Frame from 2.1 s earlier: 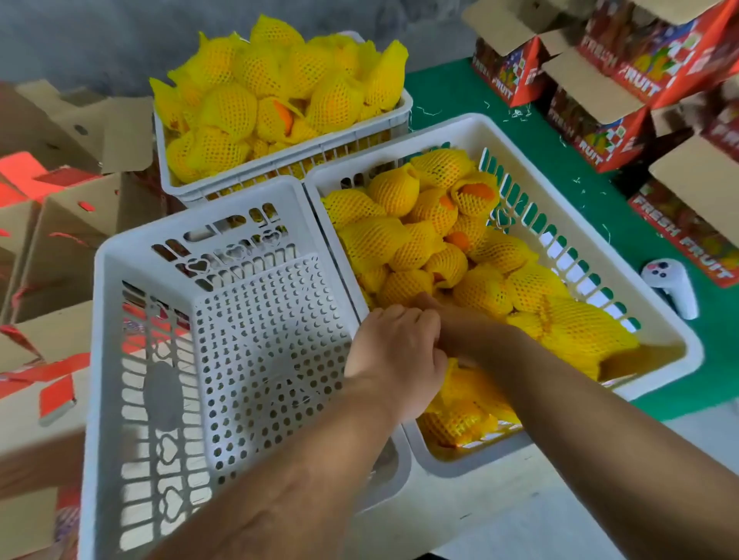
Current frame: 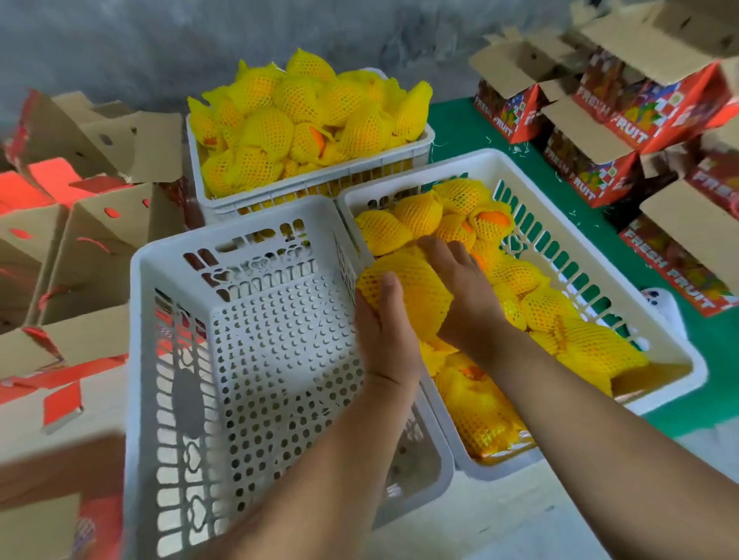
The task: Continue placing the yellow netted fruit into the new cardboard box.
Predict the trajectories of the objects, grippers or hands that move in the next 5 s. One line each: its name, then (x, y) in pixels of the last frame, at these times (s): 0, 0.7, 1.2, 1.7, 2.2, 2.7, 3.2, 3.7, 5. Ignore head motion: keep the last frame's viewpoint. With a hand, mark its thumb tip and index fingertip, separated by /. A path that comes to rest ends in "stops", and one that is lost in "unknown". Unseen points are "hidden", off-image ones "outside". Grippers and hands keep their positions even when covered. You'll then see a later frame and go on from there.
yellow netted fruit: (404, 294) outside outside outside outside outside outside outside outside
left hand: (377, 268)/(382, 258) outside outside outside outside outside outside (84, 540)/(95, 538) (463, 342)/(449, 307)
right hand: (411, 301)/(419, 243) outside outside outside outside outside outside (150, 464)/(133, 462) (439, 337)/(440, 306)

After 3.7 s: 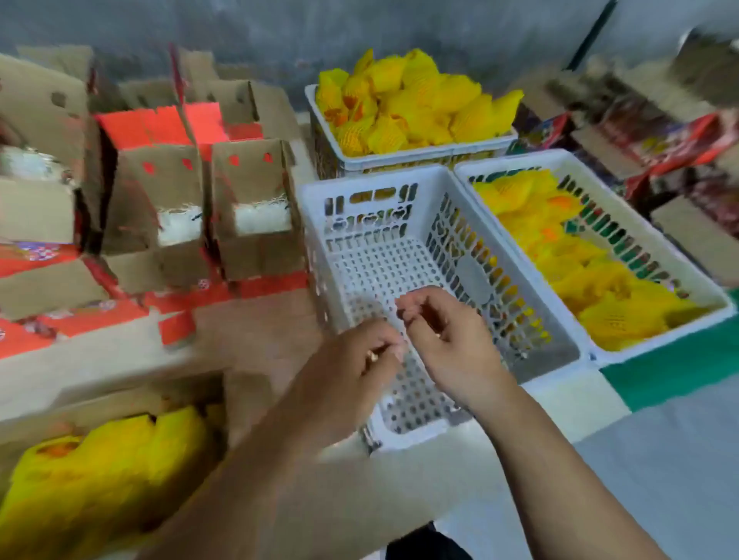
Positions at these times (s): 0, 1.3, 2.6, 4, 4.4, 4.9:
yellow netted fruit: hidden (549, 244) (583, 234) (580, 243) (590, 235) (174, 431)
left hand: (400, 349)/(402, 351) (578, 275)/(562, 251) (566, 253)/(554, 248) (568, 252)/(557, 253) (577, 252)/(561, 261) (154, 429)/(172, 400)
right hand: (409, 317)/(399, 314) (536, 283)/(530, 262) (578, 256)/(573, 228) (576, 234)/(567, 246) (601, 216)/(593, 231) (179, 437)/(184, 390)

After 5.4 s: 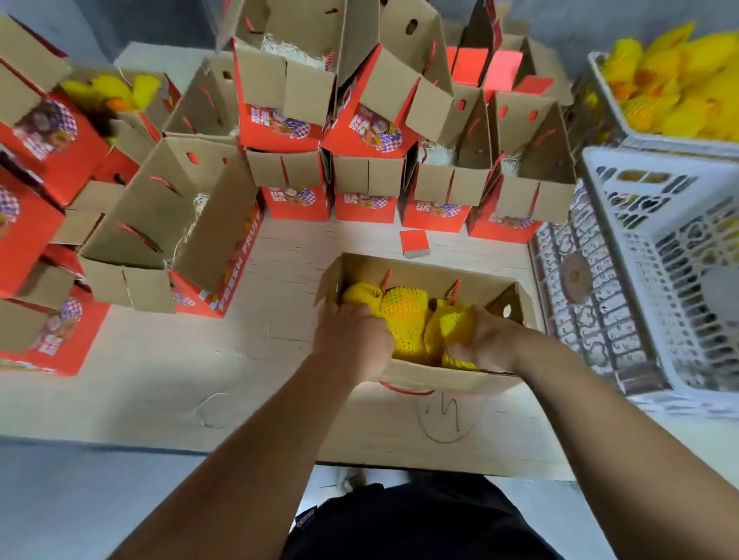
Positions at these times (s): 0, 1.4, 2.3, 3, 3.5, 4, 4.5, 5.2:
yellow netted fruit: hidden hidden (736, 298) outside outside outside (683, 266) (367, 280)
yellow netted fruit: hidden hidden hidden outside outside outside outside (445, 289)
left hand: (383, 330)/(376, 333) (667, 307)/(667, 304) outside outside outside outside outside (380, 247)/(369, 247)
right hand: (447, 347)/(460, 331) (668, 307)/(671, 307) outside outside outside outside outside (432, 277)/(449, 265)

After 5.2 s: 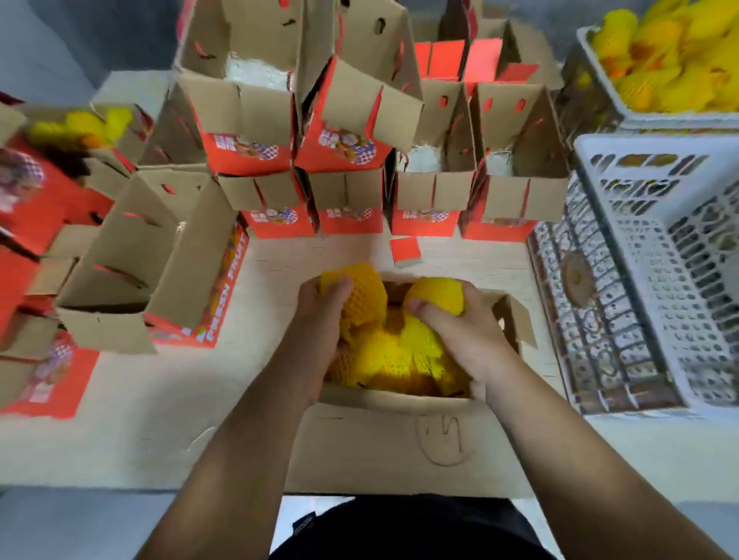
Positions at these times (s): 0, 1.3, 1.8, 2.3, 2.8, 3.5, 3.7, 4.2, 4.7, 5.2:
yellow netted fruit: (356, 298) (363, 341) (360, 339) (348, 339) stops
yellow netted fruit: (433, 306) (399, 356) stops
yellow netted fruit: hidden hidden hidden hidden outside outside outside outside (588, 294) (451, 344)
left hand: (351, 276)/(343, 274) (374, 343)/(378, 315) (378, 352)/(380, 330) (468, 380)/(476, 383) outside outside outside outside (551, 273)/(553, 270) (334, 331)/(313, 296)
right hand: (410, 302)/(429, 286) (387, 334)/(414, 329) (406, 328)/(421, 332) (483, 340)/(467, 325) outside outside outside outside (553, 316)/(574, 281) (444, 346)/(472, 334)

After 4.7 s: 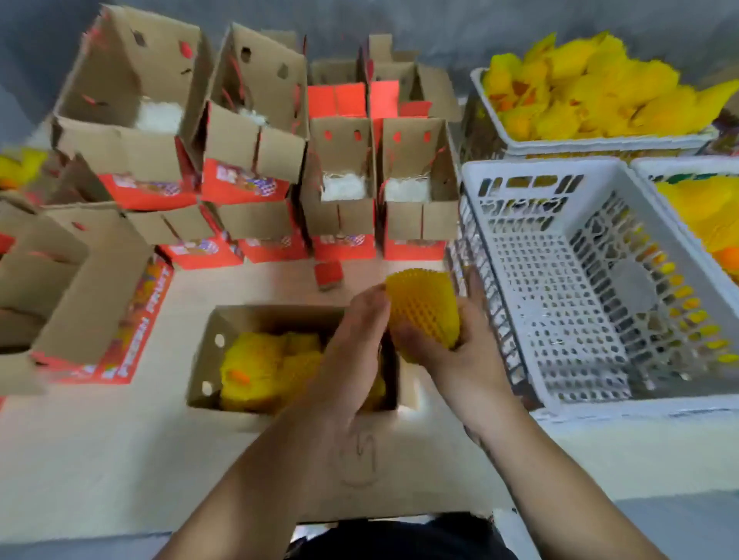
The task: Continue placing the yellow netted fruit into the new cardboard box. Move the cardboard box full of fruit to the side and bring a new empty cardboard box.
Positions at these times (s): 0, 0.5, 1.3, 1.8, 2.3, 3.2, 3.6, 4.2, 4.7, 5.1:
open red cardboard fruit box: (300, 364) (338, 364) (318, 378) (131, 333) hidden hidden hidden hidden (151, 264) (180, 270)
yellow netted fruit: (423, 306) (342, 356) (49, 174) stops
left hand: (383, 289)/(401, 286) (222, 357)/(202, 324) (175, 407)/(191, 390) outside unknown
right hand: (393, 328)/(419, 294) (327, 364)/(358, 351) (379, 377)/(358, 358) (145, 327)/(83, 315) unknown

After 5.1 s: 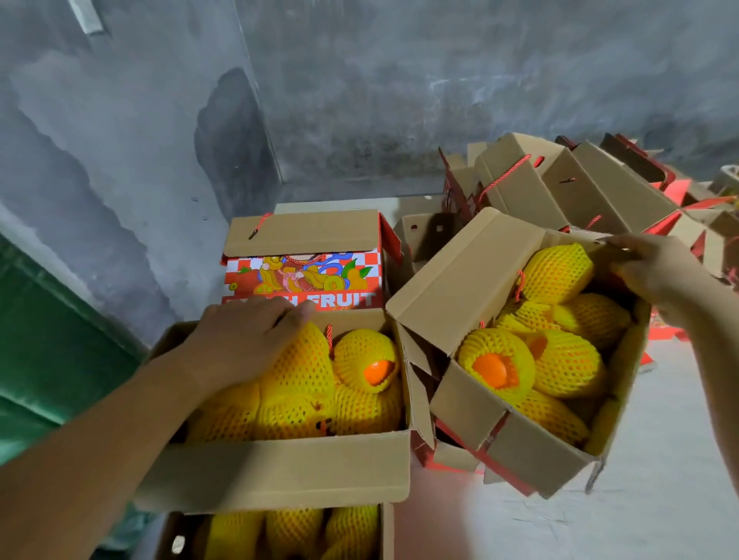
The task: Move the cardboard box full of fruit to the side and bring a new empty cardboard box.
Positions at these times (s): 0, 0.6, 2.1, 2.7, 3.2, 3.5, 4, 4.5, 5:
open red cardboard fruit box: (531, 352) (531, 356) (524, 353) (525, 356) (532, 360) (533, 360) (527, 355) (531, 344) (628, 308)
red cardboard box of netted fruit: (307, 261) (312, 269) (292, 272) (297, 262) (320, 232) stops
left hand: (311, 301)/(294, 328) (311, 254)/(294, 206) (311, 286)/(293, 299) (295, 267)/(283, 261) (327, 238)/(325, 229) (335, 240)/(322, 231) (360, 216)/(352, 222) (448, 297)/(426, 238) (514, 342)/(491, 275)
right hand: (617, 266)/(602, 243) (620, 262)/(590, 238) (619, 267)/(586, 236) (615, 267)/(577, 234) (613, 268)/(579, 237) (610, 264)/(577, 234) (595, 253)/(587, 248) (623, 242)/(613, 232) outside/(728, 151)

